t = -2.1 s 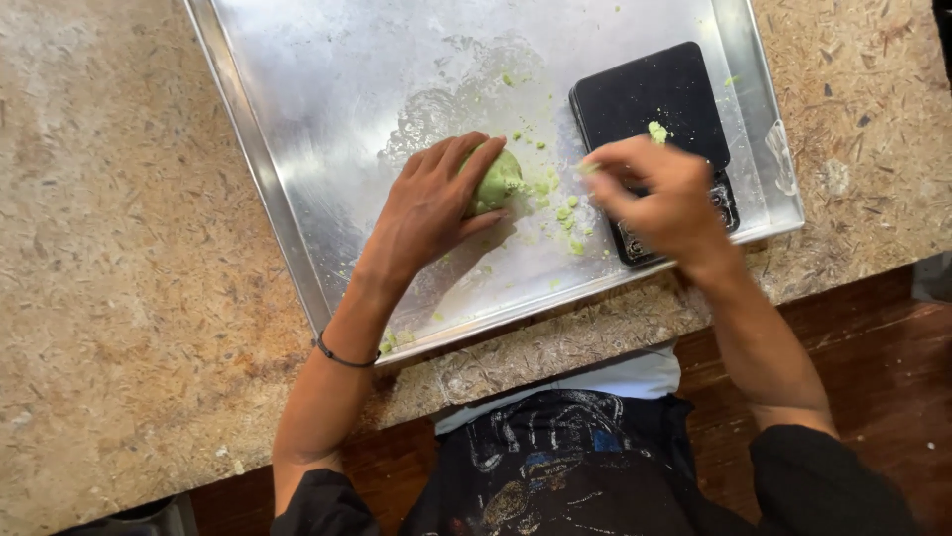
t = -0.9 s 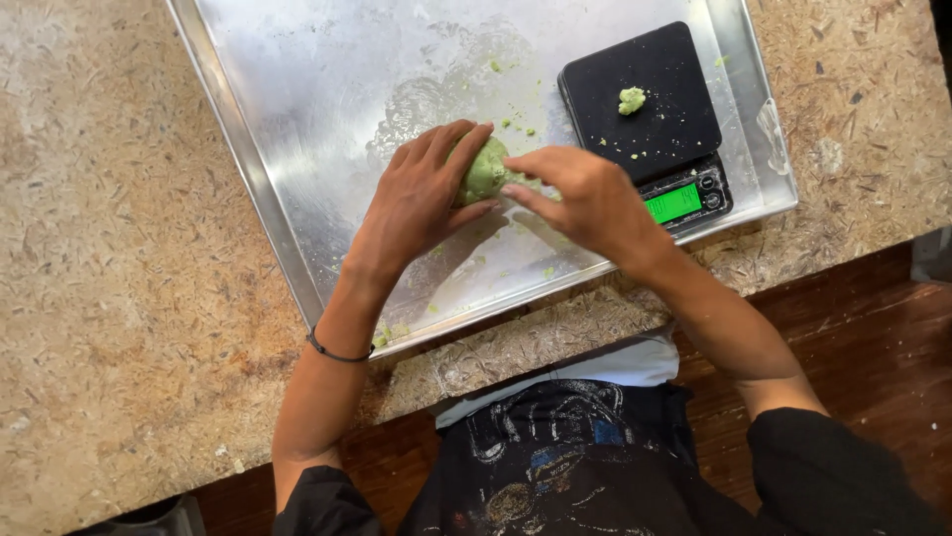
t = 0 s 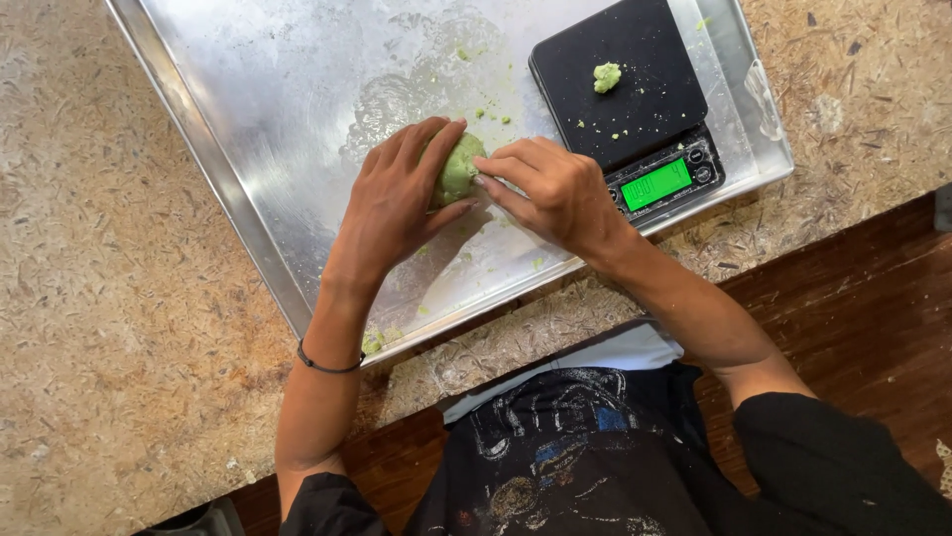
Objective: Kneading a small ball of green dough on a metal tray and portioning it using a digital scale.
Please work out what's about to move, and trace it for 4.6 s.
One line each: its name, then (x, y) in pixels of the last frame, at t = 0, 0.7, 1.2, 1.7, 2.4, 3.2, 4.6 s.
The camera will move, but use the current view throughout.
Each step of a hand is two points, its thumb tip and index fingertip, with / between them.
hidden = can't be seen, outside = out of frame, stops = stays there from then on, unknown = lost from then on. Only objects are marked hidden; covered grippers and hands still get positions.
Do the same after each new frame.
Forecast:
small pinch of green dough: (476, 173) (557, 102) (595, 74) hidden hidden hidden hidden
small pinch of green dough: hidden hidden hidden hidden hidden (485, 177) (642, 70)
right hand: (483, 173)/(480, 166) (560, 109)/(562, 102) (602, 76)/(603, 70) (609, 76)/(616, 63) (506, 166)/(504, 149) (482, 179)/(491, 179) (620, 88)/(639, 69)

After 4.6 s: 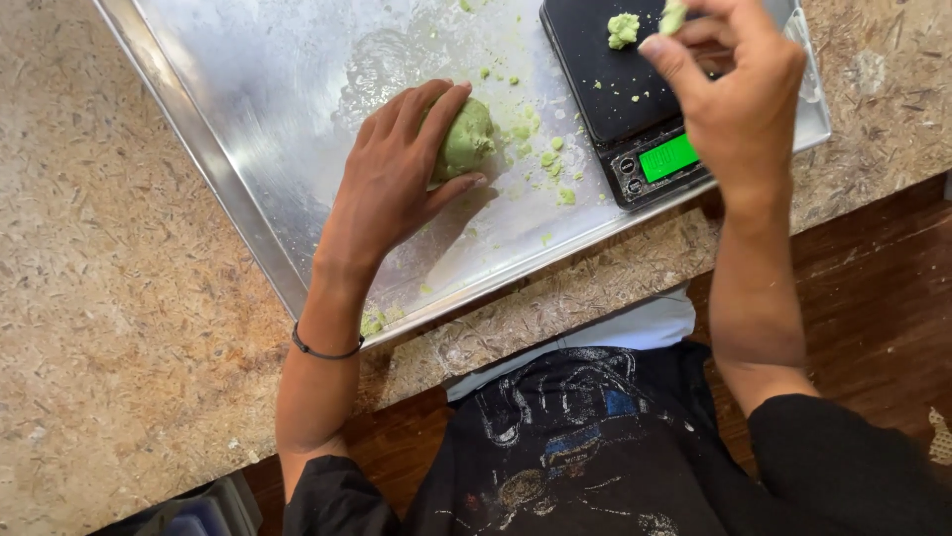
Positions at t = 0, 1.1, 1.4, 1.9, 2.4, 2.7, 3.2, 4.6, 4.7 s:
right hand: (646, 39)/(669, 16) (614, 48)/(630, 4) (543, 129)/(538, 102) (488, 153)/(486, 132) (487, 146)/(494, 143) (483, 164)/(483, 128) (488, 158)/(495, 151) (613, 29)/(619, 10) (615, 35)/(622, 6)

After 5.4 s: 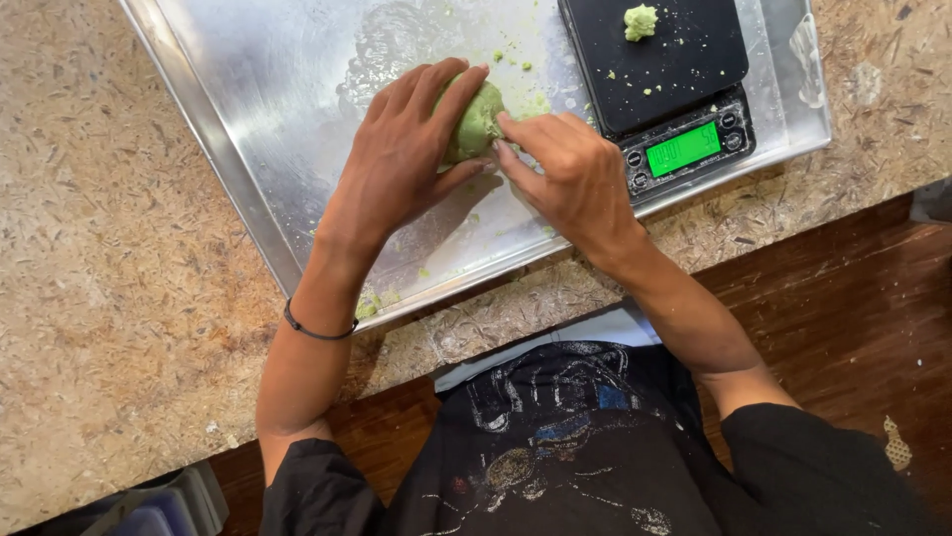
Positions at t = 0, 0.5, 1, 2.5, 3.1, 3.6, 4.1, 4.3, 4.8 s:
small pinch of green dough: hidden hidden (500, 126) (642, 8) hidden hidden hidden hidden hidden
right hand: (500, 145)/(501, 122) (502, 142)/(507, 123) (501, 128)/(509, 143) (647, 12)/(649, 2) (633, 9)/(656, 4) (590, 65)/(611, 13) (496, 147)/(500, 130) (499, 144)/(503, 136) (506, 141)/(513, 125)

